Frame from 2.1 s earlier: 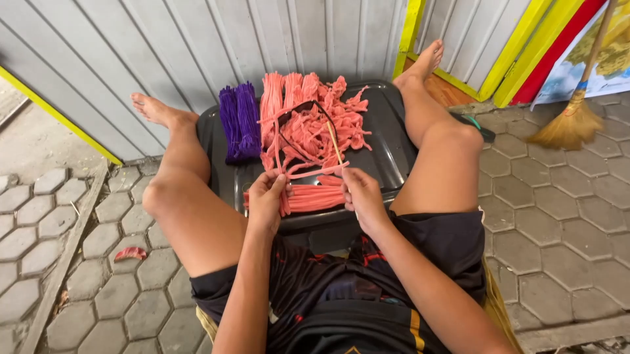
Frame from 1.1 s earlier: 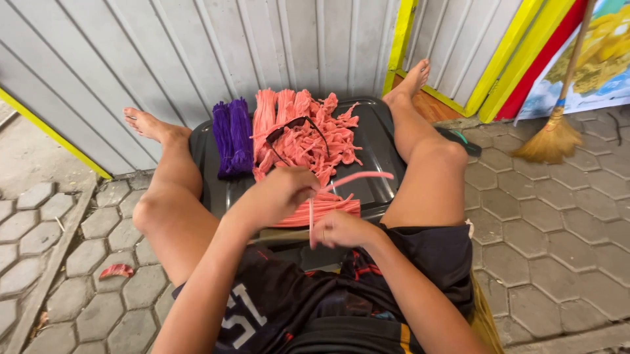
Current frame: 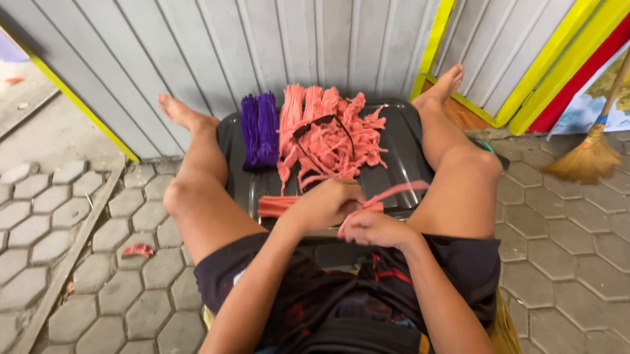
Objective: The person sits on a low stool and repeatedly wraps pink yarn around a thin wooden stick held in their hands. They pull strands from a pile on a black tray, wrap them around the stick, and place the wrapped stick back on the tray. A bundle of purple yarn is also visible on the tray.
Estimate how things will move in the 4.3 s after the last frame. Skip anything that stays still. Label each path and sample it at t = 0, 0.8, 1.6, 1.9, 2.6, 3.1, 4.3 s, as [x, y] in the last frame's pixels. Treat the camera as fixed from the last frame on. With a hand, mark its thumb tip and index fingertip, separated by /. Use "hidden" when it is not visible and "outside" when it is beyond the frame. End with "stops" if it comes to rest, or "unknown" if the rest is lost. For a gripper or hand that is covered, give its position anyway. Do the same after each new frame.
thin wooden stick: [326, 242] [334, 233] hidden hidden hidden [340, 186] [332, 186]
small bunch of pink fuzzy strands: [365, 206] [368, 207] [352, 196] [350, 197] [360, 201] [344, 190] [345, 193]
left hand: [357, 209]/[362, 207] [358, 216]/[363, 213] [349, 199]/[352, 195] [348, 206]/[351, 204] [351, 210]/[354, 208] [351, 195]/[351, 191] [337, 184]/[334, 190]
right hand: [346, 236]/[347, 242] [346, 230]/[352, 243] [363, 198]/[361, 210] [356, 220]/[363, 238] [356, 206]/[356, 220] [355, 193]/[351, 208] [351, 199]/[349, 202]

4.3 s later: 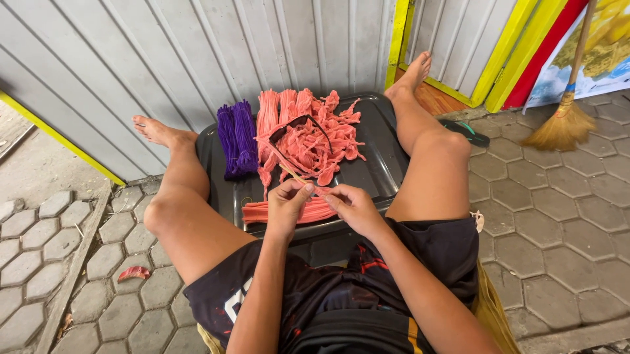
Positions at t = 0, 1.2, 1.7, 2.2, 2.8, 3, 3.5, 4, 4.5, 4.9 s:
thin wooden stick: [307, 187] [313, 236] [326, 207] [338, 179] [329, 180] [309, 235] [313, 233] [316, 231] [315, 230] [322, 226]
small bunch of pink fuzzy strands: [321, 192] [325, 242] [328, 245] [335, 199] [325, 200] [324, 252] [326, 250] [328, 248] [328, 249] [322, 223]
left hand: [313, 185]/[310, 191] [324, 189]/[326, 191] [318, 196]/[319, 194] [302, 206]/[307, 215] [300, 196]/[304, 202] [301, 204]/[303, 208] [309, 210]/[311, 213] [306, 215]/[308, 218] [312, 227]/[315, 228] [308, 201]/[307, 200]
right hand: [327, 197]/[326, 201] [323, 239]/[323, 239] [322, 230]/[323, 236] [340, 188]/[339, 182] [328, 185]/[326, 189] [314, 240]/[319, 246] [320, 238]/[329, 243] [324, 235]/[324, 241] [323, 234]/[326, 241] [321, 212]/[324, 220]

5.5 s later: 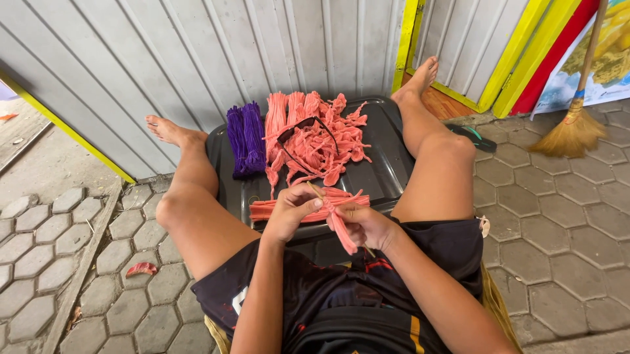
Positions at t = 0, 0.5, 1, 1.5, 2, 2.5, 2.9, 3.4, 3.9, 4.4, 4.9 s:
thin wooden stick: [339, 218] [316, 191] [314, 191] [315, 190] [314, 187] [322, 191] [333, 185] [348, 178] [311, 170] [306, 176] [307, 179]
small bunch of pink fuzzy strands: [339, 226] [337, 186] [326, 195] [322, 195] [328, 191] [331, 198] [323, 203] [332, 196] [318, 195] [319, 199] [318, 201]
left hand: [323, 201]/[325, 194] [312, 184]/[310, 190] [314, 188]/[310, 192] [310, 186]/[309, 190] [309, 186]/[309, 187] [329, 194]/[327, 191] [312, 188]/[309, 177] [324, 201]/[326, 194] [304, 190]/[305, 180] [302, 191]/[307, 191] [306, 193]/[304, 203]
right hand: [335, 208]/[341, 223] [326, 200]/[324, 200] [326, 203]/[328, 206] [328, 202]/[329, 196] [339, 196]/[336, 191] [340, 197]/[338, 196] [327, 202]/[327, 199] [344, 189]/[342, 187] [325, 204]/[330, 222] [334, 199]/[331, 194] [332, 203]/[330, 201]

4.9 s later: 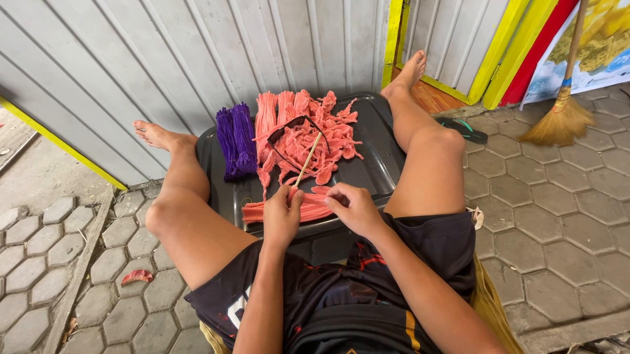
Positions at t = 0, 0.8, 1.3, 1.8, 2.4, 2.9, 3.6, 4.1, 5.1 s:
thin wooden stick: [300, 177] [316, 180] [301, 175] [246, 185] [283, 171] [312, 196] [294, 178] [286, 179] [316, 188]
small bunch of pink fuzzy strands: [312, 199] [328, 200] [318, 196] [266, 178] [314, 177] [331, 191] [321, 182] [308, 185] [329, 207]
left hand: [299, 191]/[298, 201] [317, 197]/[317, 206] [314, 192]/[312, 199] [255, 185]/[264, 188] [306, 185]/[307, 185] [322, 198]/[322, 201] [311, 194]/[299, 179] [301, 189]/[291, 177] [323, 208]/[325, 198]
right hand: [326, 200]/[324, 198] [340, 188]/[339, 195] [331, 195]/[331, 197] unknown

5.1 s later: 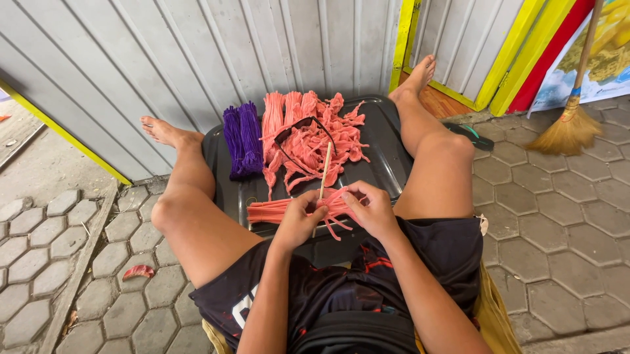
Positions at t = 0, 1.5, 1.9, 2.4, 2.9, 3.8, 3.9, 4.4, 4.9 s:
thin wooden stick: [322, 189] [443, 158] [333, 193] [334, 198] [337, 195] [323, 224] [325, 207] [330, 195] [332, 194]
small bunch of pink fuzzy strands: [335, 207] [322, 209] [326, 208] [326, 211] [321, 206] [311, 187] stops
left hand: [328, 209]/[330, 199] [309, 198]/[305, 205] [333, 210]/[328, 207] [331, 207]/[330, 206] [314, 197]/[317, 198] [308, 191]/[307, 192] [315, 194]/[314, 196] [323, 197]/[325, 201] [320, 195]/[321, 202]
right hand: [343, 193]/[343, 194] [449, 147]/[440, 151] [329, 199]/[328, 197] [328, 201]/[326, 194] [332, 198]/[336, 198] [314, 223]/[314, 221] [321, 210]/[323, 208] [330, 202]/[330, 200] [330, 205]/[329, 207]

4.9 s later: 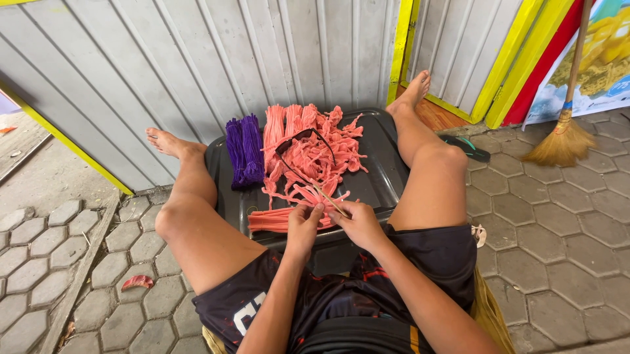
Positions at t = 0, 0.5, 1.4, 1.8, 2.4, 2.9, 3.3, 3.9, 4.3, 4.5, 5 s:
thin wooden stick: [333, 204] [330, 204] [379, 167] [331, 199] [336, 211] [340, 205] [346, 208] [331, 211] [356, 197] [357, 198] [347, 199]
small bunch of pink fuzzy strands: [315, 198] [317, 197] [318, 198] [318, 196] [327, 198] [330, 201] [337, 202] [320, 205] [329, 212] [333, 212] [336, 218]
left hand: [320, 204]/[321, 211] [318, 206]/[319, 213] [317, 208]/[318, 218] [318, 201]/[319, 209] [304, 192]/[323, 184] [316, 198]/[324, 183] [323, 203]/[331, 186] [301, 192]/[322, 187] [334, 220]/[332, 203] [339, 229]/[338, 220] [346, 242]/[355, 232]
right hand: [330, 215]/[330, 216] [328, 216]/[329, 211] [359, 170]/[364, 175] [317, 206]/[320, 204] [319, 209]/[323, 218] [324, 210]/[329, 220] [329, 208]/[331, 222] [318, 220]/[321, 231] [336, 198]/[339, 198] [337, 198]/[339, 198] [334, 206]/[335, 207]

